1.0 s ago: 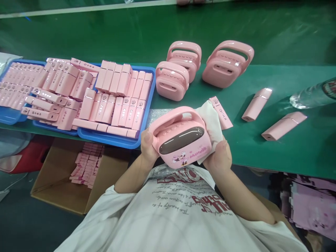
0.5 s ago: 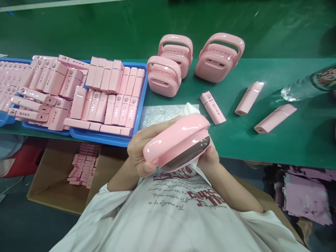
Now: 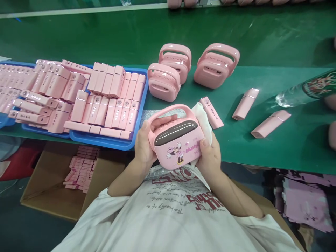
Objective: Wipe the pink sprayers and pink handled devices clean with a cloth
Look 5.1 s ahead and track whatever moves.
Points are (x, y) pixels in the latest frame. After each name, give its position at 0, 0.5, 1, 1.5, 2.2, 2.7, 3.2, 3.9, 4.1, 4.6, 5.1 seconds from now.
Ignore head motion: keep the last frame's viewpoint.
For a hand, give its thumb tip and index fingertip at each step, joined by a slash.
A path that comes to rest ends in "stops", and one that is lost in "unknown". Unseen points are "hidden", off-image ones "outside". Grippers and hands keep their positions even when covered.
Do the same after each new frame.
pink handled device: (177, 140) (181, 143) (183, 133) (181, 127) (176, 136) (184, 126) (185, 133) (150, 12) (152, 26) (155, 25) (160, 21)
white cloth: (203, 122) (178, 114) (190, 111) (204, 144) (202, 126) (201, 147) (210, 111) (245, 123) (249, 114) (220, 46) (282, 43)
pink sprayer: (245, 104) (245, 104) (245, 104) (245, 104) (245, 104) (245, 104) (245, 104) (246, 93) (249, 81) (190, 24) (190, 24)
pink handled device: (175, 62) (175, 62) (175, 62) (175, 62) (175, 62) (175, 62) (175, 62) (175, 62) (175, 62) (175, 62) (180, 36)
left hand: (146, 117)/(168, 122) (168, 112)/(181, 126) (160, 104)/(174, 110) (163, 110)/(180, 112) (167, 119)/(177, 111) unknown
right hand: (201, 138)/(189, 123) (182, 117)/(172, 115) (199, 123)/(187, 115) (172, 162)/(172, 158) (198, 156)/(195, 126) (171, 158)/(172, 146) (202, 124)/(196, 117) (233, 108)/(241, 108) (236, 98)/(242, 98) (220, 34)/(219, 40) (292, 23)/(285, 30)

